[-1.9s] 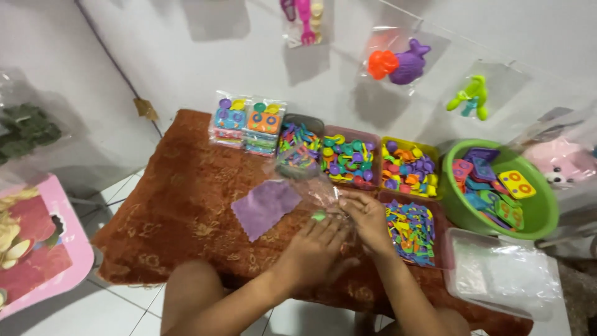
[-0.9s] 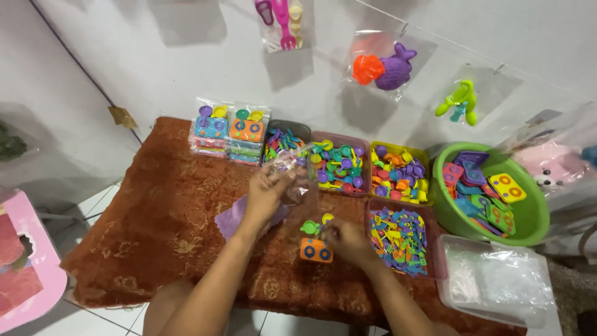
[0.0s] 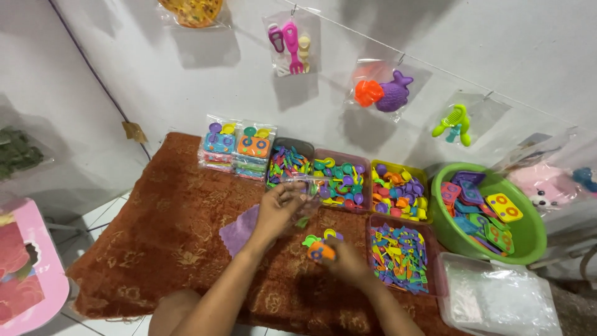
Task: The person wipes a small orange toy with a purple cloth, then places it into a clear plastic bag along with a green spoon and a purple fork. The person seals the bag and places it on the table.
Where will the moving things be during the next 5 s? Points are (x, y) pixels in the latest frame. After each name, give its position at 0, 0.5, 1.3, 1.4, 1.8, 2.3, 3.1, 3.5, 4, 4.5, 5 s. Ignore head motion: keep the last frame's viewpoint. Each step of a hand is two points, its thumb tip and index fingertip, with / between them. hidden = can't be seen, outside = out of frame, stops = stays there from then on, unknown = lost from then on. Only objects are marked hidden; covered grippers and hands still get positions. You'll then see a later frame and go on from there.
clear plastic bag: (303, 198) (320, 214) (337, 223) (329, 228) (332, 236) (335, 243) (337, 269) (334, 281) (333, 283) (334, 279) (331, 269)
orange toy stove: (322, 251) (370, 207) (351, 220) (347, 219) (355, 218) (376, 208) (368, 232) (360, 232) (359, 233) (355, 245) (346, 241)
left hand: (302, 201)/(303, 186) (318, 215)/(318, 205) (334, 232)/(341, 217) (332, 227)/(324, 200) (330, 223)/(319, 209) (331, 229)/(331, 223) (339, 259)/(340, 251) (341, 262)/(342, 256) (341, 260)/(342, 253) (343, 255)/(343, 251) (340, 246)/(339, 239)
right hand: (320, 261)/(322, 248) (364, 215)/(377, 196) (338, 232)/(339, 224) (342, 228)/(341, 224) (355, 228)/(355, 222) (377, 214)/(390, 193) (375, 222)/(373, 204) (365, 224)/(368, 209) (360, 224)/(361, 209) (354, 234)/(353, 217) (348, 239)/(349, 219)

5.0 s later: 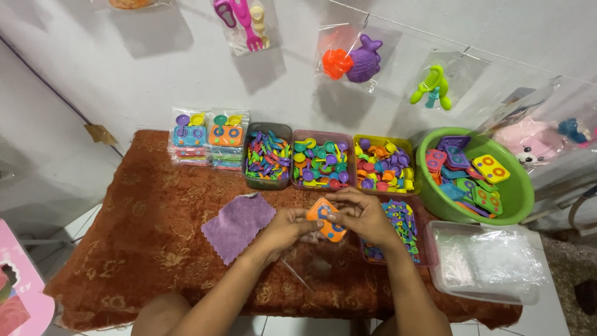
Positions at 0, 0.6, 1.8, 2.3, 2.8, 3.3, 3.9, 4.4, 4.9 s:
clear plastic bag: (315, 250) (321, 233) (318, 213) (331, 212) (334, 214) (333, 209) (320, 207) (290, 184) (283, 183)
orange toy stove: (326, 220) (323, 227) (312, 212) (332, 216) (335, 225) (329, 227) (321, 221) (284, 207) (280, 208)
left hand: (321, 225)/(321, 219) (318, 212)/(318, 204) (322, 227)/(316, 187) (319, 242)/(320, 230) (322, 243)/(319, 232) (320, 222)/(321, 214) (318, 214)/(318, 193) (283, 183)/(281, 178) (276, 183)/(275, 178)
right hand: (328, 218)/(328, 197) (330, 212)/(327, 196) (323, 207)/(325, 204) (349, 199)/(345, 197) (351, 199)/(347, 197) (353, 189)/(347, 187) (329, 202)/(324, 200) (329, 228)/(330, 226) (333, 236)/(335, 232)

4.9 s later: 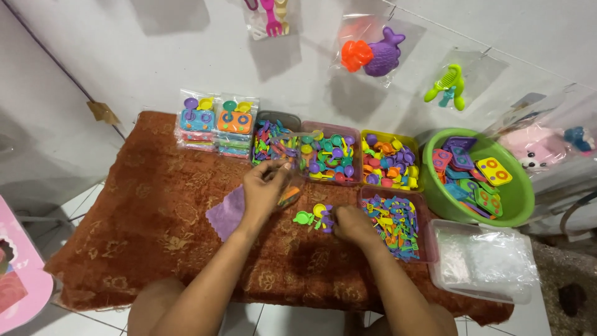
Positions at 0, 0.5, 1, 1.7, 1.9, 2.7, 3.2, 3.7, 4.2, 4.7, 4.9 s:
clear plastic bag: (294, 170) (295, 172) (305, 173) (326, 198) (329, 225) (318, 221) (319, 221) (316, 218) (319, 208) (330, 205) (333, 205)
orange toy stove: (289, 195) (290, 195) (303, 189) (308, 203) (324, 243) (304, 247) (304, 247) (304, 245) (309, 233) (317, 232) (320, 236)
small purple toy utensils: (327, 224) (325, 211) (321, 195) (335, 198) (336, 209) (374, 176) (340, 181) (327, 193) (326, 187) (335, 184) (335, 207)
left hand: (288, 170)/(286, 165) (288, 170)/(288, 165) (303, 180)/(302, 177) (332, 206)/(315, 163) (323, 203)/(325, 189) (319, 201)/(317, 197) (322, 205)/(321, 198) (320, 201)/(319, 190) (321, 210)/(313, 176) (310, 233)/(316, 223) (313, 237)/(317, 230)
right hand: (337, 226)/(338, 223) (327, 231)/(328, 224) (333, 200)/(328, 196) (345, 196)/(343, 199) (341, 206)/(341, 207) (376, 180)/(378, 166) (337, 186)/(343, 180) (337, 187)/(350, 159) (332, 188)/(330, 180) (340, 185)/(336, 180) (346, 183)/(339, 174)

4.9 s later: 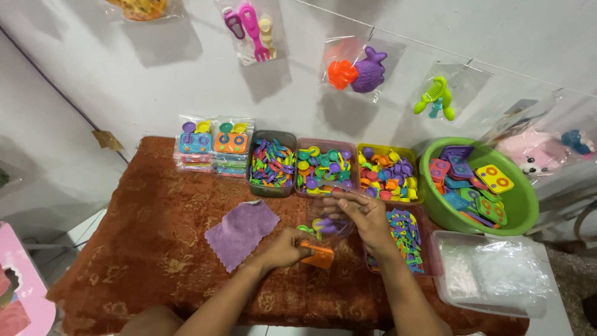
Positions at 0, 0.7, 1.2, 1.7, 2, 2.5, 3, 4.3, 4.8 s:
clear plastic bag: (328, 222) (325, 203) (324, 201) (326, 200) (325, 199) (292, 190) (292, 196) (300, 213) (318, 219)
orange toy stove: (317, 255) (316, 241) (320, 238) (320, 230) (322, 227) (283, 211) (284, 220) (287, 245) (298, 252)
small green toy utensils: (314, 238) (314, 238) (314, 238) (314, 238) (314, 238) (314, 238) (311, 235) hidden (363, 200)
left hand: (312, 256)/(316, 248) (311, 241)/(313, 227) (316, 235)/(317, 226) (312, 236)/(318, 224) (317, 228)/(319, 203) (287, 190)/(294, 186) (288, 191)/(292, 188) (295, 206)/(301, 205) (312, 221)/(316, 217)
right hand: (338, 200)/(332, 192) (329, 212)/(329, 205) (327, 208)/(328, 200) (330, 206)/(329, 197) (328, 208)/(329, 202) (318, 245)/(318, 236) (320, 236)/(319, 234) (319, 239)/(318, 235) (383, 191)/(381, 186)

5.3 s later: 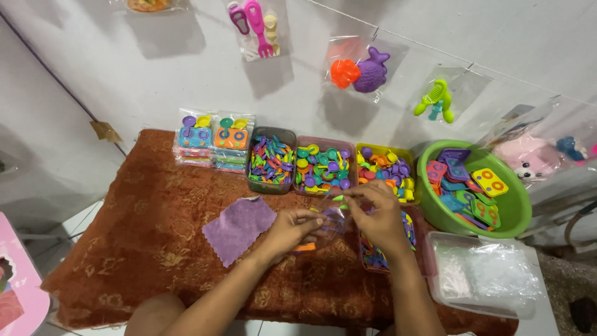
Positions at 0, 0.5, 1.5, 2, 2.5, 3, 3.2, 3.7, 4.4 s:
clear plastic bag: (323, 220) (326, 222) (324, 230) (314, 223) (328, 216) (339, 214) (341, 214) (330, 205) (325, 197)
orange toy stove: (304, 246) (306, 249) (303, 254) (304, 249) (323, 239) (320, 247) (322, 250) (324, 243) (318, 234)
small purple toy utensils: hidden hidden hidden hidden hidden (318, 249) (320, 251) (318, 244) (313, 236)
small green toy utensils: (340, 202) (339, 202) (331, 219) (321, 209) (335, 211) (351, 203) (352, 202) (332, 220) (323, 213)
left hand: (321, 221)/(324, 217) (320, 224)/(327, 219) (320, 225)/(329, 220) (312, 207)/(323, 196) (323, 227)/(321, 198) (321, 251)/(332, 233) (318, 249)/(328, 239) (317, 239)/(326, 230) (311, 230)/(320, 219)
right hand: (348, 200)/(345, 195) (345, 199)/(344, 191) (336, 215)/(335, 208) (328, 212)/(328, 194) (345, 197)/(331, 198) (370, 193)/(352, 187) (368, 193)/(354, 186) (346, 201)/(340, 193) (333, 210)/(330, 200)

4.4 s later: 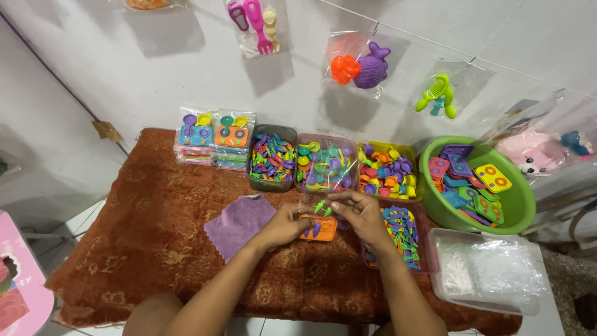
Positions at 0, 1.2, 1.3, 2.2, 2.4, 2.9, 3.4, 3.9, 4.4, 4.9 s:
clear plastic bag: (325, 192) (317, 186) (317, 185) (325, 183) (325, 182) (328, 179) (326, 188) stops
orange toy stove: (318, 229) (315, 223) (316, 223) (318, 219) (319, 219) (320, 217) (318, 219) (314, 216) (317, 219) (318, 220)
small purple toy utensils: (312, 231) (311, 223) (311, 222) (311, 219) (312, 219) (313, 218) (312, 216) (310, 216) (308, 216) hidden
left hand: (311, 225)/(320, 214) (313, 210)/(317, 209) (310, 209)/(315, 208) (316, 205)/(317, 204) (313, 204)/(315, 203) (315, 205)/(317, 204) (320, 221)/(319, 200) (313, 223)/(317, 196) (314, 222)/(320, 197) (313, 223)/(317, 208)
right hand: (332, 205)/(330, 194) (333, 206)/(331, 197) (335, 204)/(332, 197) (336, 197)/(338, 197) (338, 194)/(339, 197) (334, 192)/(334, 192) (333, 195)/(332, 194) (324, 209)/(325, 204) (327, 208)/(327, 209) (327, 212)/(327, 211)

